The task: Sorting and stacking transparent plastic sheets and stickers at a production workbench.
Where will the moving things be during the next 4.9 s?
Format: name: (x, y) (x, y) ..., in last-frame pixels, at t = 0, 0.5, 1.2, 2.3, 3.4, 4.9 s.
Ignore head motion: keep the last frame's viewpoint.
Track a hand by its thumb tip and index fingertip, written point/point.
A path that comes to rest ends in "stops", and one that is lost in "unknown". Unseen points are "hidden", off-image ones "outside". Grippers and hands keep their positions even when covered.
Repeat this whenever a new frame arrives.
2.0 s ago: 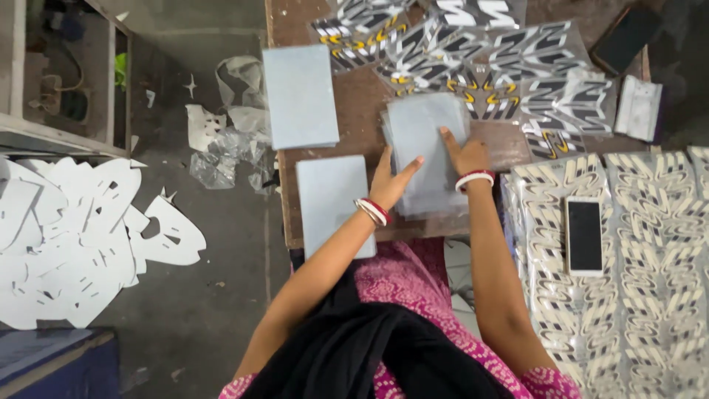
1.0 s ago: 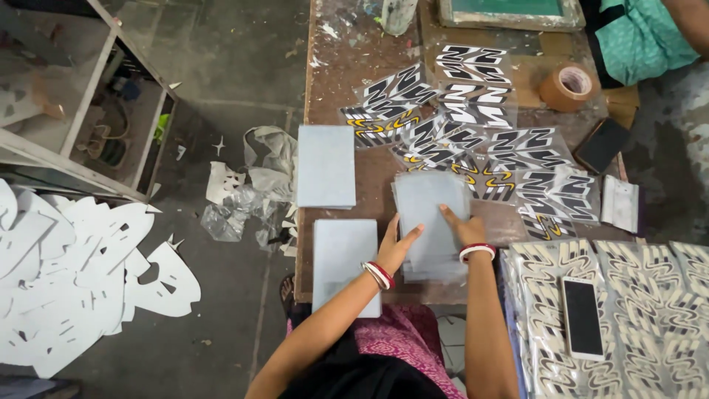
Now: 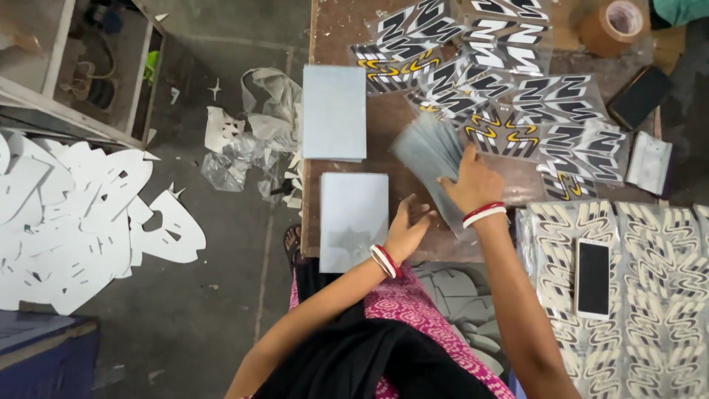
stack of clear plastic sheets: (439, 166) (443, 174) (431, 163) (492, 187) (468, 178) (380, 199)
left hand: (431, 215)/(415, 195) (432, 221)/(417, 203) (426, 211)/(414, 197) (458, 200)/(444, 172) (459, 190)/(450, 154) (356, 226)/(339, 202)
right hand: (440, 179)/(473, 147) (444, 180)/(465, 155) (432, 179)/(453, 155) (472, 210)/(476, 191) (475, 191)/(482, 179) (390, 237)/(395, 221)

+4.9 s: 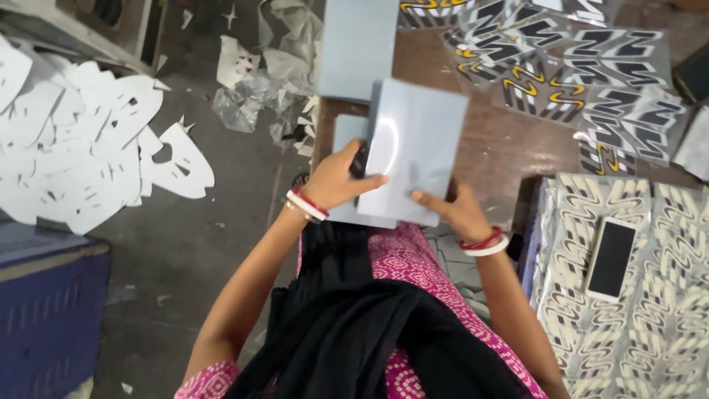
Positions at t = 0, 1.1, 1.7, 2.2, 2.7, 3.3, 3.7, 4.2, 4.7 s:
stack of clear plastic sheets: (412, 153) (376, 171) (373, 182) (370, 205) (364, 207) (409, 174) (418, 167) (424, 188) (463, 188)
left hand: (384, 181)/(365, 150) (334, 205)/(314, 194) (338, 216)/(338, 214) (340, 242)/(339, 235) (335, 222)/(339, 211) (366, 229)/(372, 214) (368, 229)/(374, 214) (400, 225)/(402, 212) (427, 226)/(403, 153)
right hand: (418, 195)/(423, 177) (413, 216)/(407, 228) (397, 222)/(382, 222) (399, 219)/(378, 219) (390, 215)/(378, 209) (408, 205)/(444, 162) (419, 201)/(451, 150) (425, 207)/(458, 163) (464, 235)/(485, 185)

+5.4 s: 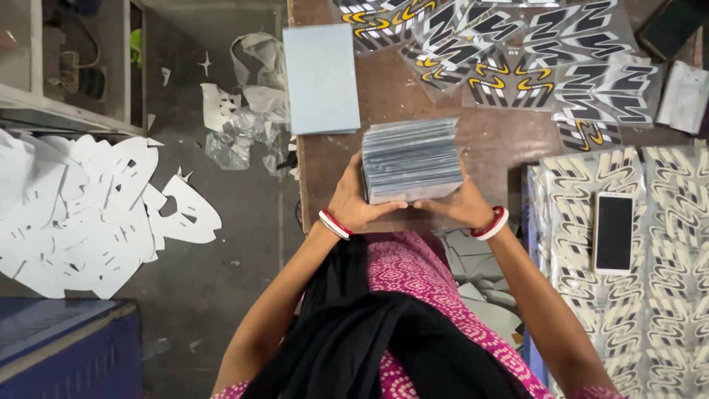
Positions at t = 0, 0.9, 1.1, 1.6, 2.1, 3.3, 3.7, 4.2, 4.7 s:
stack of clear plastic sheets: (412, 162) (499, 144) (496, 144) (491, 137) stops
stack of pale blue plastic sheets: (321, 80) (321, 80) (321, 80) (321, 80) (319, 90) (314, 117) (323, 118) (324, 120) (318, 120)
clear plastic sheet: hidden hidden hidden hidden hidden (305, 96) (387, 112) stops
clear plastic sheet: hidden hidden hidden hidden hidden hidden hidden (372, 107) (390, 111)
left hand: (402, 208)/(366, 145) (495, 136)/(455, 125) (494, 134)/(454, 129) (486, 138)/(443, 126) (306, 110)/(279, 103) (316, 132)/(301, 129) (312, 138)/(306, 131) stops
right hand: (420, 205)/(434, 152) (517, 140)/(505, 146) (516, 136)/(511, 132) (555, 149)/(560, 133) (348, 122)/(369, 101) (330, 127)/(331, 108) (369, 134)/(388, 116) (406, 128)/(411, 117) (343, 134)/(346, 110)

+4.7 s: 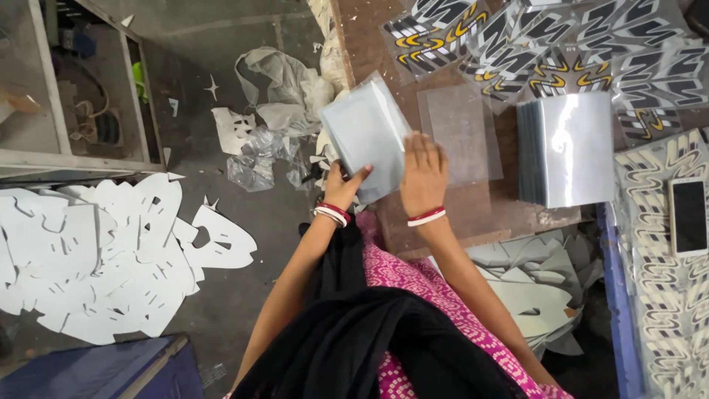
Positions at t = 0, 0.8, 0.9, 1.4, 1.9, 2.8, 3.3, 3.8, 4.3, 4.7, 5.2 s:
clear plastic sheet: hidden (378, 132) (424, 123) (461, 128) hidden hidden hidden hidden hidden hidden hidden
clear plastic sheet: hidden hidden hidden (374, 137) (459, 124) hidden hidden hidden hidden hidden hidden
clear plastic sheet: hidden hidden hidden hidden hidden (365, 138) (462, 129) hidden hidden hidden hidden
clear plastic sheet: hidden hidden hidden hidden hidden hidden hidden hidden (367, 136) (459, 126) (461, 128)
left hand: (369, 166)/(354, 159) (369, 168)/(349, 158) (368, 168)/(348, 158) (369, 170)/(348, 157) (370, 168)/(345, 158) (365, 173)/(345, 162) (367, 174)/(347, 160) (363, 176)/(348, 161) (369, 170)/(346, 156) (358, 175)/(344, 158) (365, 173)/(345, 158)
right hand: (412, 161)/(413, 136) (409, 165)/(406, 151) (448, 149)/(450, 141) (411, 153)/(412, 148) (410, 151)/(415, 136) (401, 165)/(393, 143) (413, 157)/(419, 145) (493, 146)/(502, 130) (402, 165)/(394, 141) (487, 146)/(499, 125) (405, 160)/(399, 135)

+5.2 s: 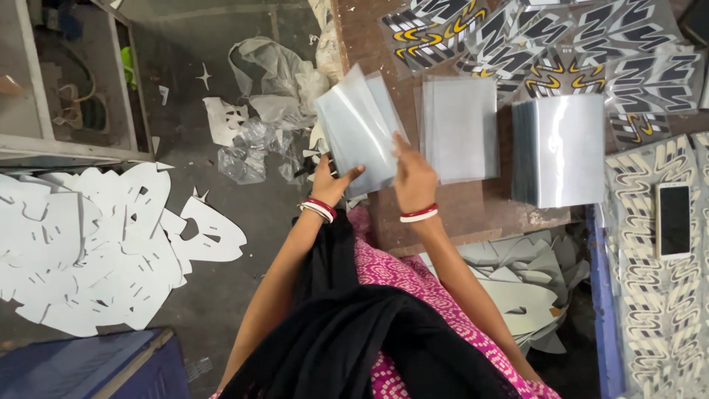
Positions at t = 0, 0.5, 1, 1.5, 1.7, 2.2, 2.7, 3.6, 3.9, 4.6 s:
clear plastic sheet: (361, 124) (458, 125) hidden hidden hidden hidden hidden hidden hidden hidden
clear plastic sheet: hidden (375, 127) (458, 122) hidden hidden hidden hidden hidden hidden hidden
clear plastic sheet: hidden hidden (401, 121) (463, 126) hidden hidden hidden hidden hidden hidden
clear plastic sheet: hidden hidden hidden (374, 131) (405, 121) (461, 126) hidden hidden hidden hidden
clear plastic sheet: hidden hidden hidden hidden hidden (361, 133) (460, 124) hidden hidden hidden
clear plastic sheet: hidden hidden hidden hidden hidden hidden hidden (451, 120) (464, 102) (458, 123)
right hand: (402, 158)/(398, 132) (418, 138)/(423, 137) (457, 139)/(455, 135) (406, 153)/(418, 140) (446, 154)/(448, 138) (398, 157)/(405, 136) (493, 155)/(500, 131) (480, 142)/(483, 135) (490, 146)/(490, 141) (390, 166)/(395, 139)

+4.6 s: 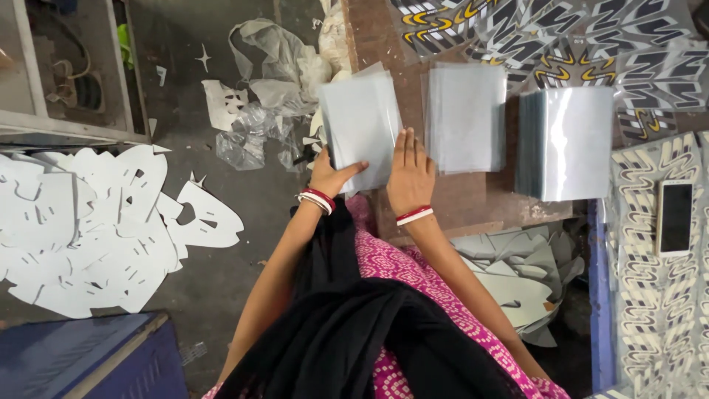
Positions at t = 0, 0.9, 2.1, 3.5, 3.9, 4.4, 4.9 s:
stack of pale blue plastic sheets: (361, 132) (357, 136) (364, 135) (368, 97) (363, 123) (371, 124) (373, 134)
clear plastic sheet: (366, 127) (463, 120) hidden hidden hidden hidden hidden
clear plastic sheet: hidden hidden hidden (394, 108) (448, 74) (481, 95) hidden
clear plastic sheet: hidden hidden hidden hidden hidden (388, 121) (481, 92)
left hand: (363, 165)/(349, 147) (357, 168)/(343, 149) (356, 162)/(342, 142) (362, 145)/(360, 121) (353, 156)/(348, 134) (364, 158)/(359, 135) (356, 155)/(353, 140)
right hand: (396, 160)/(402, 132) (393, 162)/(402, 137) (431, 159)/(440, 143) (405, 137)/(410, 128) (481, 123)/(486, 115) (395, 151)/(420, 132) (500, 129)/(512, 111)

